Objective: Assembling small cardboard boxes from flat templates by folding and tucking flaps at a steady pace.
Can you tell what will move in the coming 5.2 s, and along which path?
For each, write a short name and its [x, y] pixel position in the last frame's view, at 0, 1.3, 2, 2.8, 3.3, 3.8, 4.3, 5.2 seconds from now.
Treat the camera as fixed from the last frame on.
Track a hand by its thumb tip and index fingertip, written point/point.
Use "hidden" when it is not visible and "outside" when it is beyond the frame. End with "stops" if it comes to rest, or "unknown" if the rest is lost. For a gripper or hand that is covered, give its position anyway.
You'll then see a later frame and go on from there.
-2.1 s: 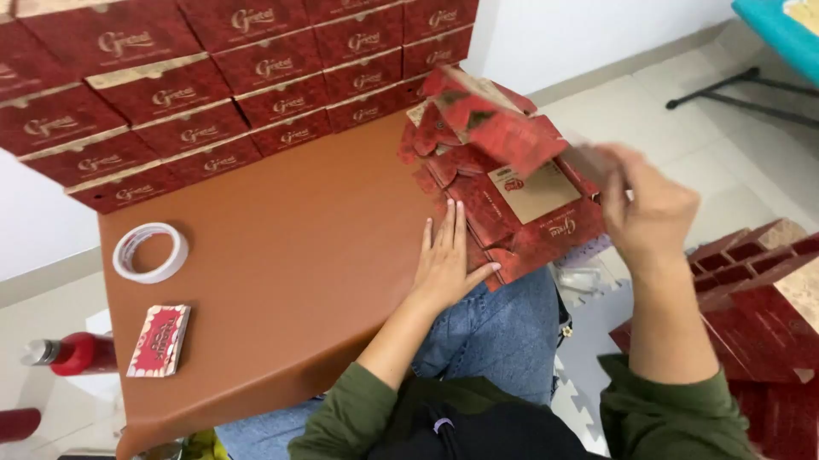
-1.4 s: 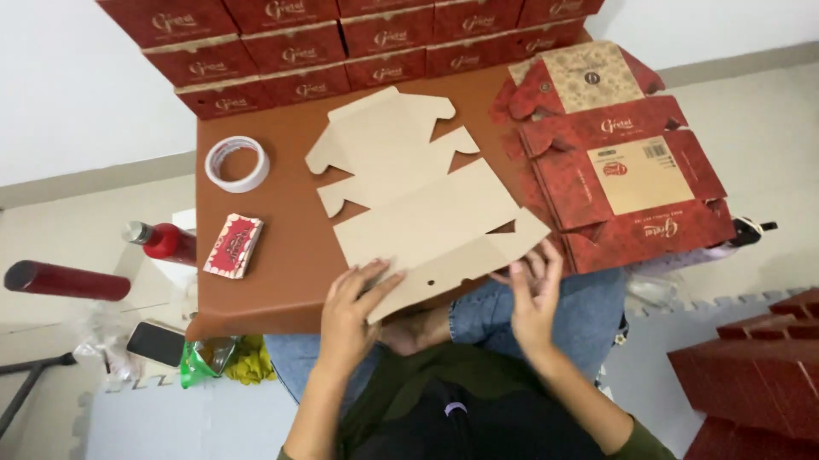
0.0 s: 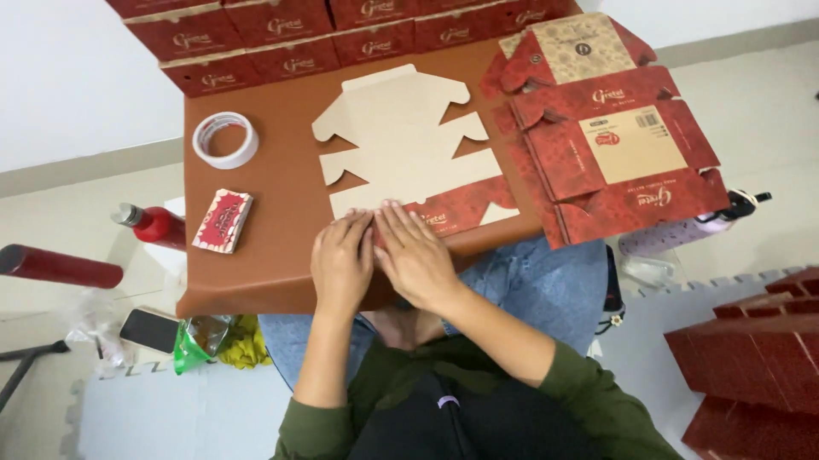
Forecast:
red and tan cardboard box template: [409, 164] [405, 202] [405, 205] [390, 193] [391, 201] [390, 197] [401, 186] [381, 196]
left hand: [371, 232]/[372, 215] [331, 217]/[317, 198] [334, 219]/[318, 201] [403, 204]/[377, 168] [400, 212]/[381, 176] [399, 208]/[391, 174] [381, 198]/[367, 188] [347, 232]/[343, 198]
right hand: [378, 252]/[378, 213] [423, 210]/[435, 175] [470, 210]/[467, 176] [429, 245]/[449, 202] [414, 173]/[425, 141] [448, 245]/[456, 204] [475, 186]/[478, 165] [388, 180]/[393, 139]

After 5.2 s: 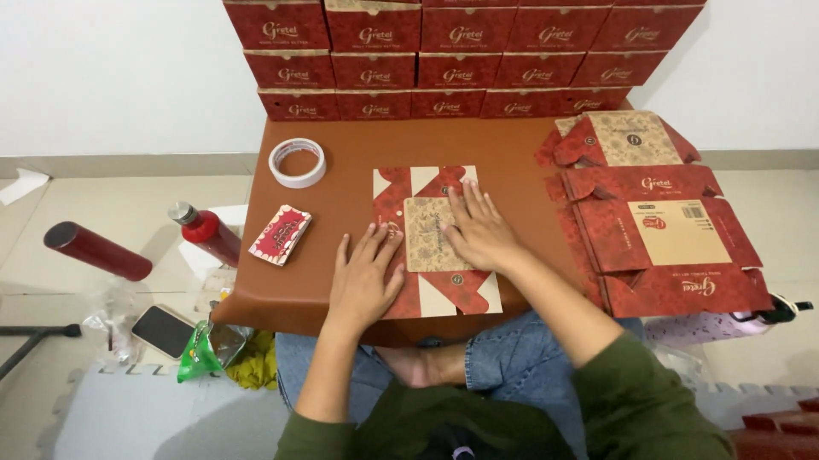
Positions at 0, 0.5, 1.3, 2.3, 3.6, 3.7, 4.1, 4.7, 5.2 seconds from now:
red and tan cardboard box template: [435, 240] [432, 244] [442, 194] [455, 214] [452, 213] [451, 213] stops
left hand: [400, 268]/[401, 236] [394, 268]/[400, 238] [434, 261]/[437, 215] [450, 309]/[450, 289] [434, 289]/[418, 280] [433, 289]/[417, 278] [436, 286]/[418, 275] [430, 288]/[422, 266] [420, 220]/[420, 202]
right hand: [443, 227]/[452, 191] [414, 279]/[436, 202] [489, 174]/[491, 137] [528, 308]/[527, 293] [490, 290]/[514, 266] [489, 291]/[512, 264] [499, 282]/[489, 255] [495, 253]/[475, 229] [485, 241]/[475, 224]

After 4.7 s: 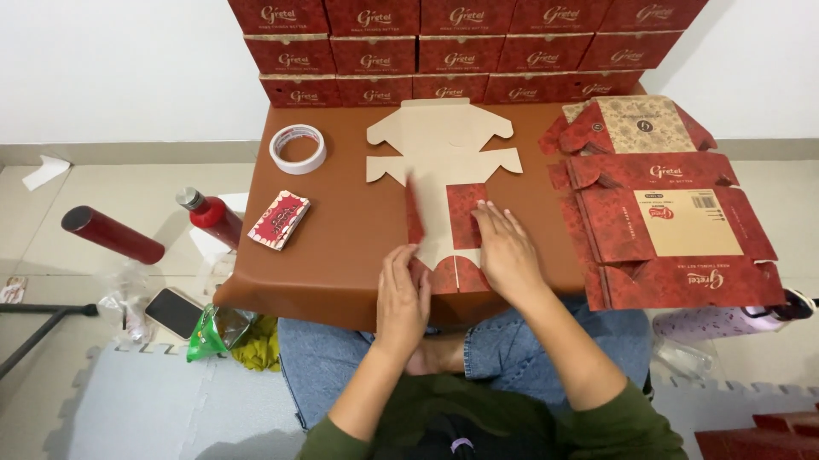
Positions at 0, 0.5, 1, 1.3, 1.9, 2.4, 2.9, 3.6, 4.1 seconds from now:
red and tan cardboard box template: [444, 194] [445, 196] [442, 191] [446, 193] [445, 198] [448, 193] [443, 192] [461, 201] [464, 205]
left hand: [425, 272]/[417, 250] [419, 204]/[420, 187] [412, 194]/[410, 179] [416, 198]/[413, 178] [419, 171]/[401, 158] [420, 166]/[400, 151] [414, 169]/[394, 122] [404, 150]/[404, 131] [375, 214]/[360, 186]
right hand: [493, 238]/[474, 214] [485, 227]/[475, 209] [475, 204]/[467, 180] [478, 174]/[468, 162] [474, 173]/[470, 154] [474, 147]/[464, 128] [462, 133]/[458, 121] [482, 105]/[473, 103] [569, 262]/[581, 220]

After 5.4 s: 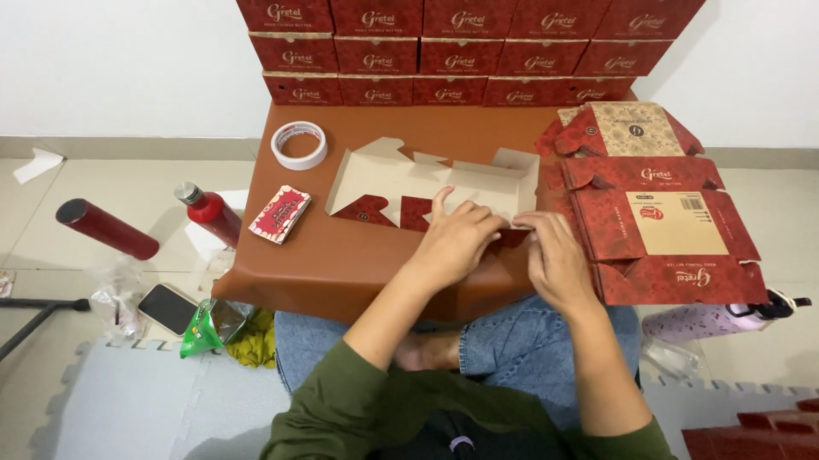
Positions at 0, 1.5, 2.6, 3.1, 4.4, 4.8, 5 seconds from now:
red and tan cardboard box template: [438, 194] [423, 198] [428, 203] [427, 203] [444, 210] stops
left hand: [494, 233]/[498, 229] [410, 278]/[414, 273] [406, 268]/[404, 258] [405, 262]/[405, 255] [419, 258]/[427, 229] [403, 233]/[403, 231] [389, 231]/[392, 231]
right hand: [537, 233]/[513, 223] [446, 231]/[434, 206] [466, 230]/[456, 216] [473, 242]/[467, 239] [462, 270]/[456, 257] [471, 260]/[466, 257] [480, 259]/[476, 256]

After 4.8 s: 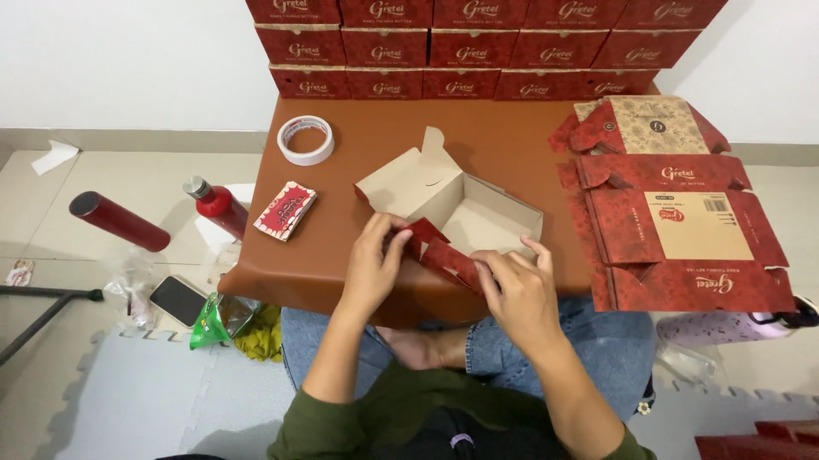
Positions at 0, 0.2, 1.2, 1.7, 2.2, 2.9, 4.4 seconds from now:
red and tan cardboard box template: [454, 215] [455, 213] [467, 215] [470, 211] [475, 198] [476, 221] [479, 216]
left hand: [409, 234]/[410, 231] [396, 231]/[399, 230] [458, 289]/[453, 252] [431, 239]/[423, 218] [415, 135]/[414, 109] [428, 213]/[423, 179] [429, 241]/[434, 231]
right hand: [480, 262]/[474, 259] [489, 261]/[485, 258] [496, 277]/[499, 249] [523, 231]/[525, 221] [545, 141]/[549, 119] [526, 222]/[544, 179] [528, 249]/[524, 240]

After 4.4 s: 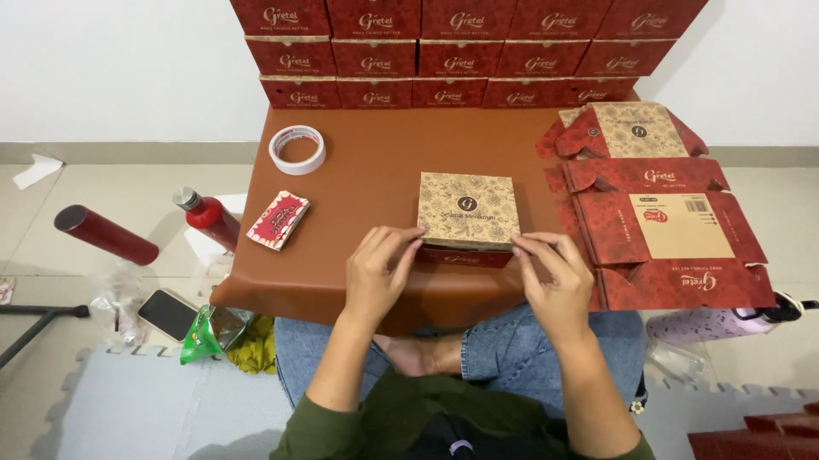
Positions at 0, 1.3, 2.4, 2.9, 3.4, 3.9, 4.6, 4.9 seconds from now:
red and tan cardboard box template: [467, 217] [458, 229] outside outside outside stops
red and tan cardboard box template: [664, 201] [664, 201] [664, 201] [664, 201] [664, 201] [664, 201] [664, 201] [692, 177]
left hand: [419, 244]/[424, 233] [415, 267]/[419, 251] [368, 237]/[363, 217] [365, 237]/[363, 220] [420, 251]/[410, 211] [535, 267]/[534, 220] [584, 272]/[575, 227] [580, 272]/[573, 226]
right hand: [516, 248]/[512, 240] [487, 278]/[503, 250] outside outside [458, 255]/[469, 206] [584, 272]/[625, 221] [629, 316]/[631, 274] [665, 298]/[664, 291]

